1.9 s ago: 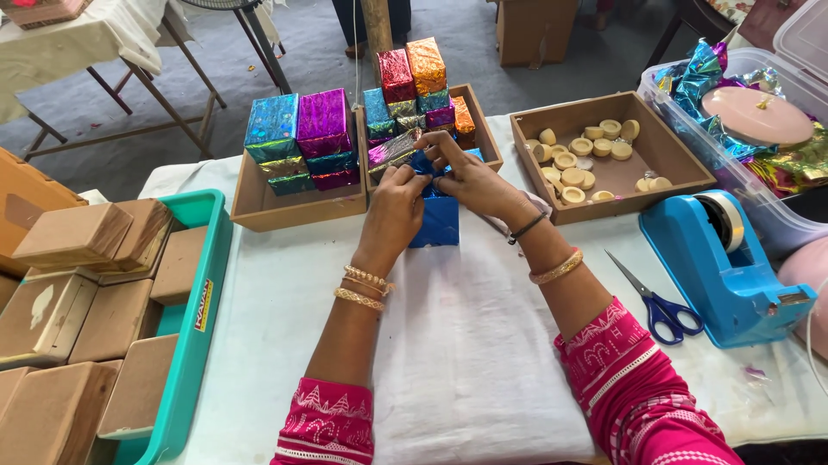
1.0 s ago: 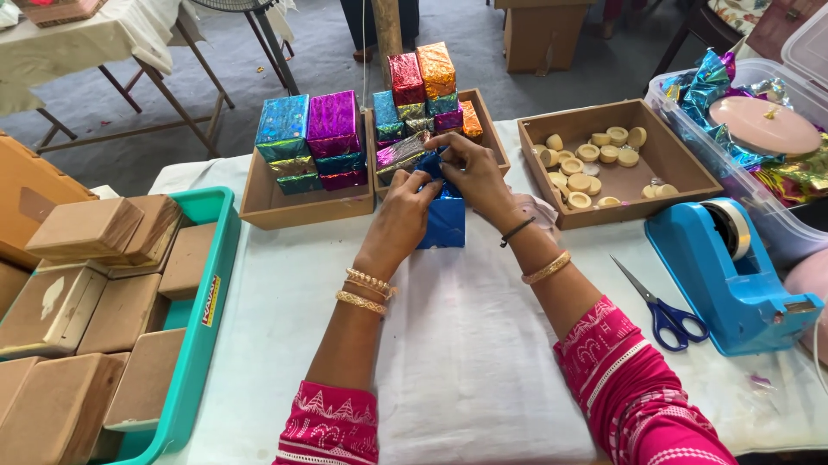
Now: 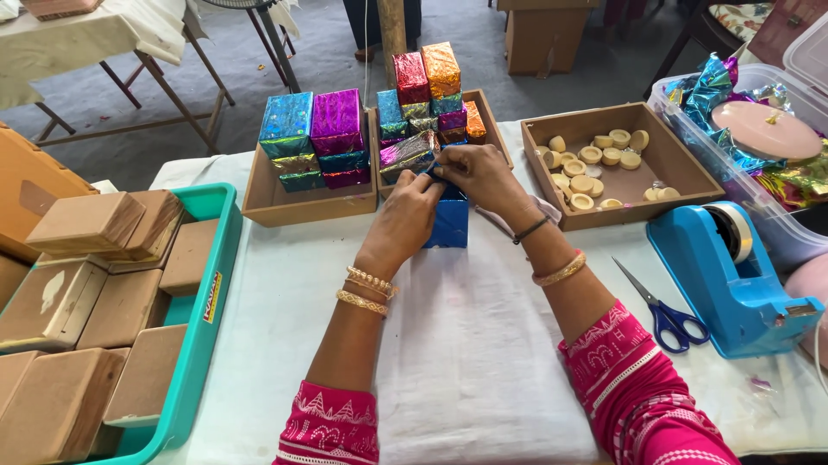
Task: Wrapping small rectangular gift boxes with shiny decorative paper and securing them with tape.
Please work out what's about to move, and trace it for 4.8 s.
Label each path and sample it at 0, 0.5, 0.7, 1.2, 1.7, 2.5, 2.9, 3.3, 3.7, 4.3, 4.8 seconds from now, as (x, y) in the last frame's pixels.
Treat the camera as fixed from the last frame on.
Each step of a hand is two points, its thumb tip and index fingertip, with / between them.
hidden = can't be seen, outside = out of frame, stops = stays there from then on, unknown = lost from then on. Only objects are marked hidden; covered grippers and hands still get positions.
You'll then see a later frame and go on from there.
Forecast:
left hand: (431, 203)/(442, 187) (430, 195)/(435, 169) (432, 213)/(420, 161) (439, 216)/(432, 180) (438, 214)/(429, 188) (436, 211)/(433, 189) (439, 208)/(428, 178) (439, 209)/(427, 177) (438, 209)/(425, 181) (438, 199)/(422, 170) (430, 184)/(406, 151)
right hand: (437, 170)/(439, 163) (442, 213)/(438, 165) (445, 212)/(433, 169) (447, 209)/(436, 172) (449, 203)/(440, 177) (452, 205)/(452, 189) (452, 208)/(446, 182) (452, 184)/(451, 169) (450, 165)/(448, 157) (443, 151)/(450, 148) (447, 163)/(456, 161)

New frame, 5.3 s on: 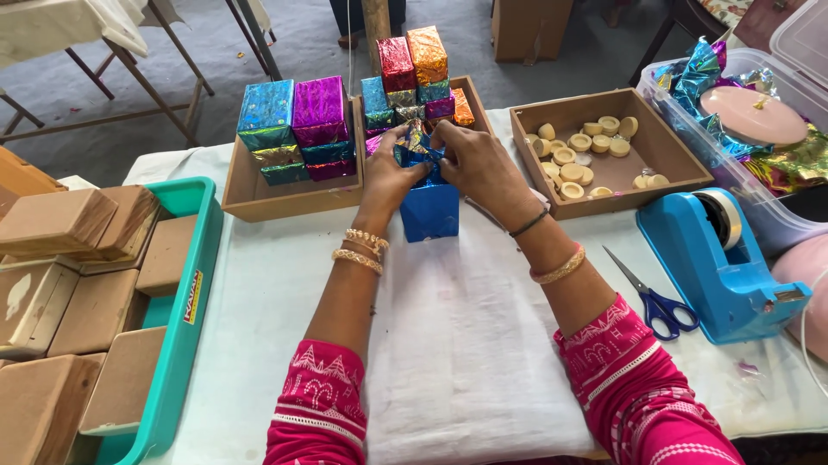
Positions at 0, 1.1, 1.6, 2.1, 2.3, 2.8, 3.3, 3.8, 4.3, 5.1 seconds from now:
left hand: (430, 166)/(407, 125) (412, 137)/(425, 129) (396, 146)/(373, 147) (407, 176)/(398, 178) (413, 177)/(409, 174) (430, 183)/(425, 176) (453, 208)/(435, 178) stops
right hand: (445, 162)/(441, 144) (438, 174)/(437, 155) (434, 178)/(421, 172) (438, 179)/(416, 173) (436, 180)/(421, 170) (437, 176)/(431, 151) (441, 163)/(433, 143) (432, 148)/(428, 145) (423, 164)/(434, 157) (426, 167)/(433, 161)

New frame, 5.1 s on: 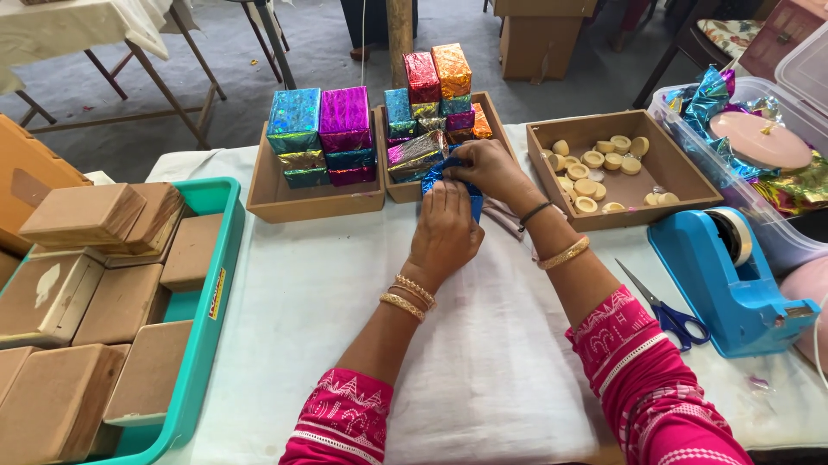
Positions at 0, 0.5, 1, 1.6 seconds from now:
left hand: (474, 220)/(457, 180) (472, 217)/(458, 183) (460, 207)/(455, 185) (466, 207)/(468, 181)
right hand: (447, 174)/(453, 169) (458, 176)/(448, 165) (461, 183)/(445, 174) (465, 203)/(447, 177)

